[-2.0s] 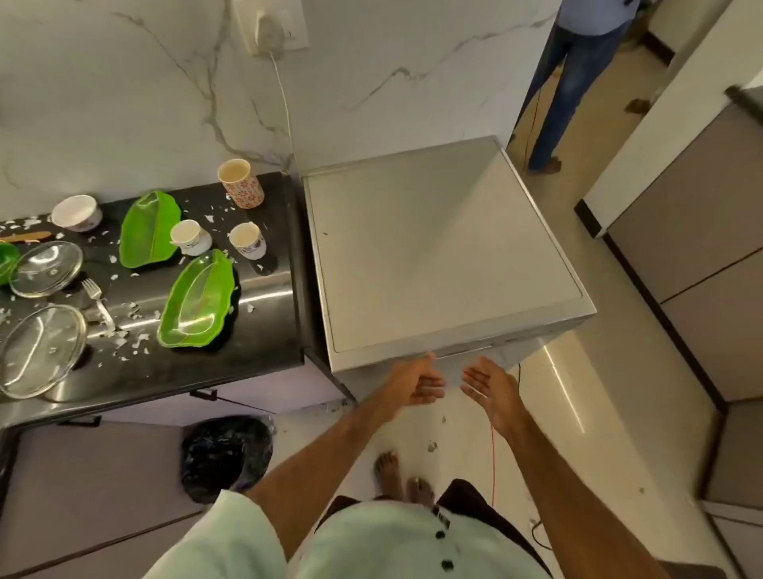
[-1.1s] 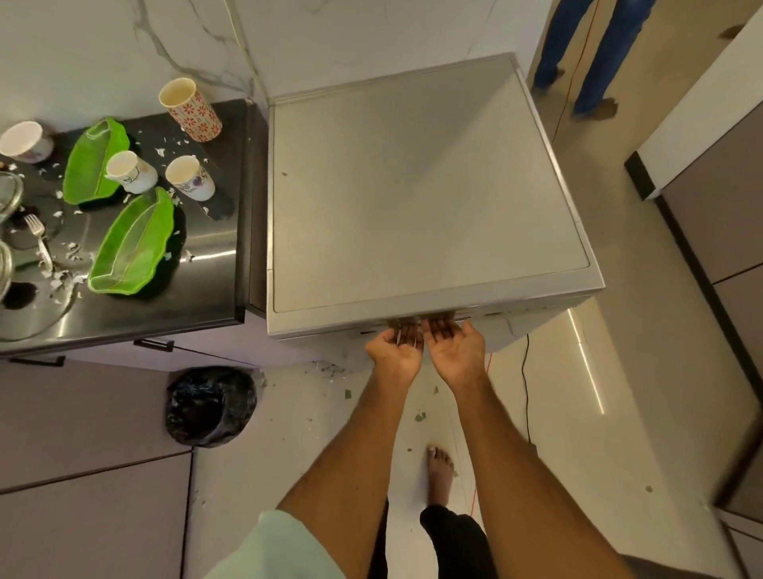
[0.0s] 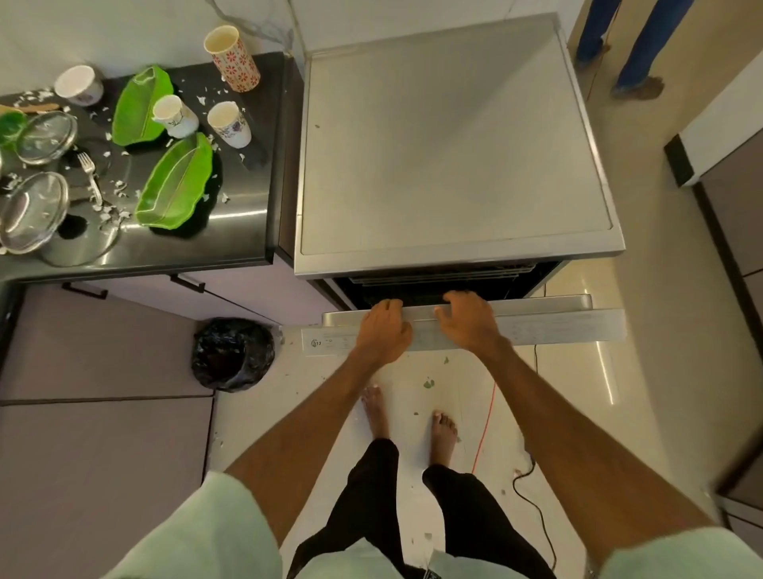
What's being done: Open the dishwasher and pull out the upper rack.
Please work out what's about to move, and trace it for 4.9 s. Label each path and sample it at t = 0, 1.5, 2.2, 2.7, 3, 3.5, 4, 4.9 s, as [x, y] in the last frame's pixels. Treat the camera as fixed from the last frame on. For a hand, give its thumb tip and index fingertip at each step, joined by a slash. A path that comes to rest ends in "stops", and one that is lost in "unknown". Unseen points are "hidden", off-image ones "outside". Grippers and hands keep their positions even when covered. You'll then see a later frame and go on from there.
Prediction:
stainless steel dishwasher door: [459, 326] [453, 411] [447, 397] [434, 418] stops
wire upper dishwasher rack: [441, 278] [441, 278] [441, 278] [441, 278] [441, 278] [441, 278] [440, 274] [434, 322]
left hand: [405, 321]/[400, 304] [410, 514]/[419, 493] [414, 495]/[415, 481] [398, 393]/[407, 372] [389, 324]/[394, 290] [385, 325]/[392, 290] [396, 309]/[397, 276] [386, 390]/[402, 380]
right hand: [439, 308]/[446, 299] [432, 499]/[445, 485] [433, 481]/[439, 479] [416, 385]/[419, 386] [418, 312]/[429, 286] [429, 325]/[438, 290] [430, 292]/[445, 273] [449, 389]/[450, 391]

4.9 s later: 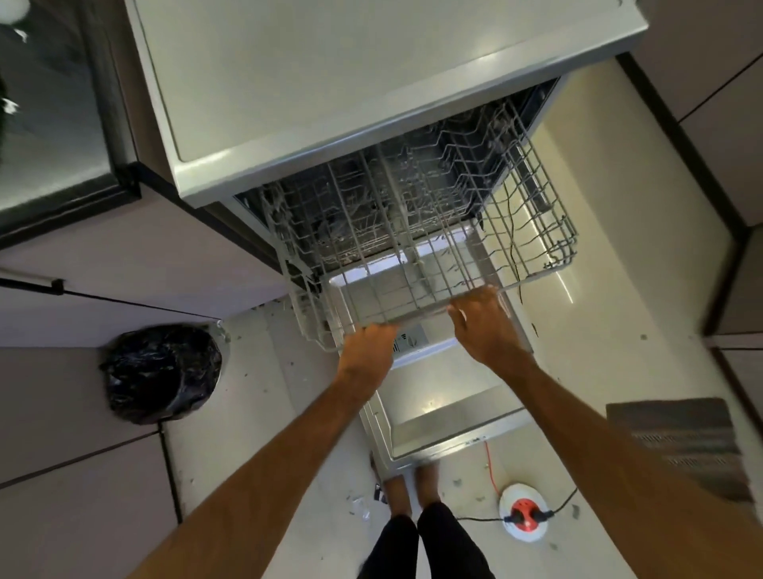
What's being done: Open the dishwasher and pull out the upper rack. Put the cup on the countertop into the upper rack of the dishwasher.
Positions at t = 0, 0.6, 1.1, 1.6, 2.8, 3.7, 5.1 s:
wire upper dishwasher rack: [411, 227] [429, 257] [438, 263] [416, 302] [456, 288] [436, 271] [436, 271]
left hand: [376, 336]/[392, 319] [393, 411]/[412, 389] [385, 464]/[398, 417] [179, 503]/[200, 473] [408, 463]/[409, 440] [82, 505]/[124, 451] outside
right hand: [454, 308]/[455, 312] [479, 382]/[478, 381] [451, 397]/[452, 390] [308, 430]/[310, 456] [508, 432]/[492, 409] [164, 423]/[187, 433] outside

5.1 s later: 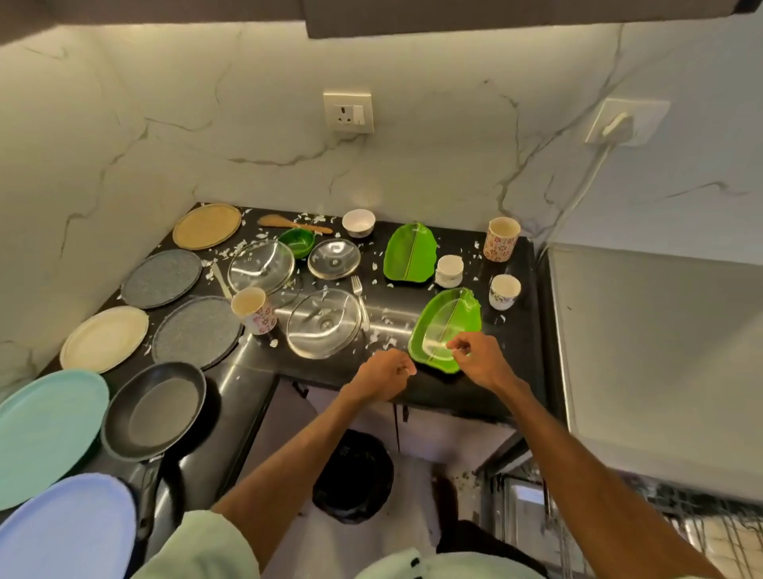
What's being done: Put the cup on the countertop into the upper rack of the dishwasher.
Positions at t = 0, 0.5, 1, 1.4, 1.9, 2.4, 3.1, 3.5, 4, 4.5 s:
small white cup: [449, 271] [449, 271] [449, 271] [458, 274] [486, 272] [554, 360] [660, 552] [639, 547] [640, 493] [641, 499]
small white cup with floral print: [504, 291] [502, 288] [504, 282] [512, 297] [537, 319] [592, 400] outside outside [638, 567] [640, 578]
left hand: [401, 371]/[413, 374] [444, 293]/[449, 294] [446, 273]/[442, 261] [452, 282]/[458, 257] [496, 284]/[483, 259] [565, 371]/[555, 353] outside/[659, 529] [656, 571]/[646, 530] [649, 515]/[640, 478] [650, 524]/[638, 484]
right hand: [460, 353]/[449, 350] [496, 297]/[517, 267] [491, 291]/[505, 267] [495, 300]/[520, 280] [514, 317]/[544, 299] [568, 381]/[612, 383] [695, 578]/outside [676, 576]/outside [650, 557]/[659, 570] [649, 566]/[659, 576]

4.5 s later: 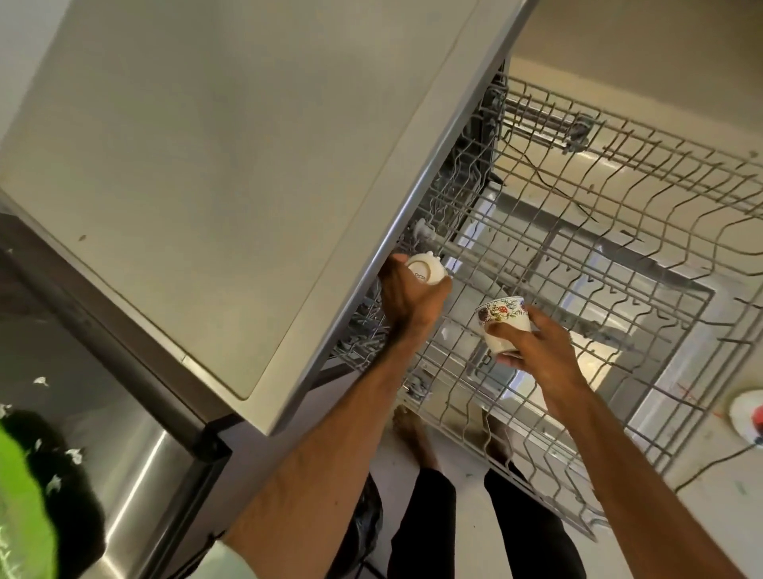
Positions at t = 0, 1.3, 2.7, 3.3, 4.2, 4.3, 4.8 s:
small white cup: [424, 270] [434, 280] [429, 284] [428, 284] stops
small white cup with floral print: [505, 322] [501, 321] [460, 311] [470, 318] [466, 311] [466, 309] [448, 312]
left hand: [453, 281]/[409, 260] [456, 265]/[411, 277] [436, 309]/[412, 274] [429, 310]/[414, 277] [424, 309]/[411, 279] [423, 314]/[409, 284] [401, 375]/[402, 341]
right hand: [490, 326]/[508, 304] [486, 326]/[506, 300] [482, 316]/[434, 302] [515, 329]/[463, 318] [508, 331]/[449, 294] [509, 332]/[459, 289] [485, 376]/[457, 333]

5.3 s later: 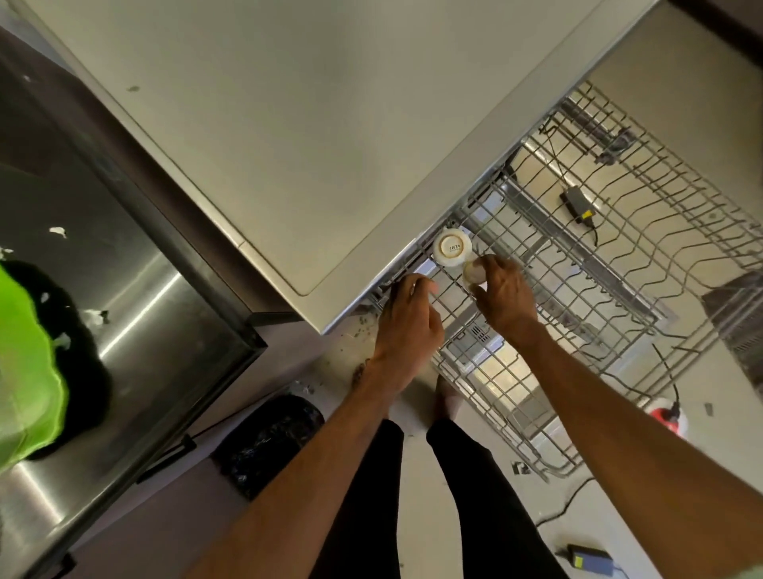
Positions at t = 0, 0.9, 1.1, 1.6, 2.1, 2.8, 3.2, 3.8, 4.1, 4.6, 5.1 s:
small white cup with floral print: [476, 273] [488, 287] [488, 291] stops
left hand: [428, 310]/[436, 290] [432, 315]/[439, 296] [433, 318]/[443, 301] [259, 381]/[283, 342] outside outside outside outside outside outside outside
right hand: [474, 290]/[481, 262] [490, 315]/[501, 287] [487, 315]/[488, 290] [337, 326]/[307, 309] outside outside/[20, 328] outside/[26, 309] outside outside outside outside

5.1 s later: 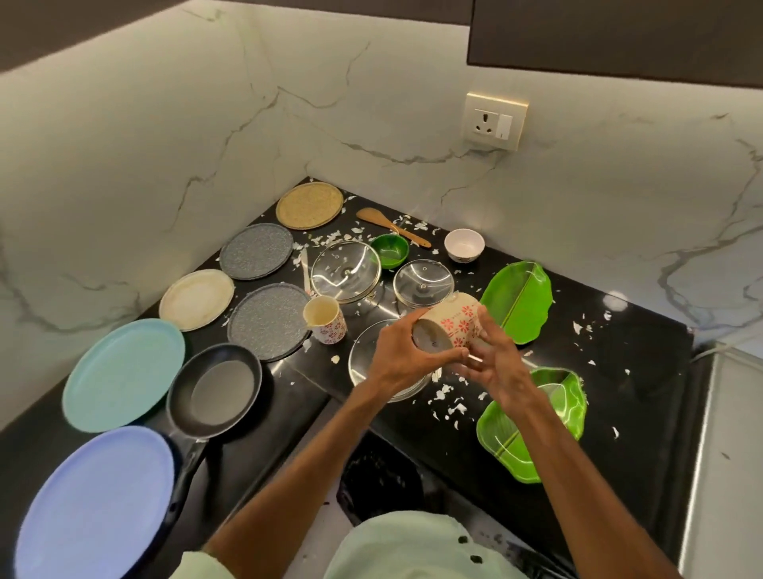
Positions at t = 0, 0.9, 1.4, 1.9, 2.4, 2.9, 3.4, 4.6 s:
cream mug with red flowers: [451, 325] [455, 347] [454, 368] [515, 415] outside outside outside outside
cream mug with red flowers: [324, 319] [328, 313] [321, 326] [424, 344] [638, 566] outside outside outside
left hand: [466, 352]/[437, 310] [342, 332]/[302, 307] [334, 343]/[302, 316] [412, 336]/[426, 337] outside outside outside outside
right hand: [476, 312]/[457, 327] [440, 340]/[443, 342] [436, 369]/[437, 360] [494, 415]/[500, 398] outside outside outside outside

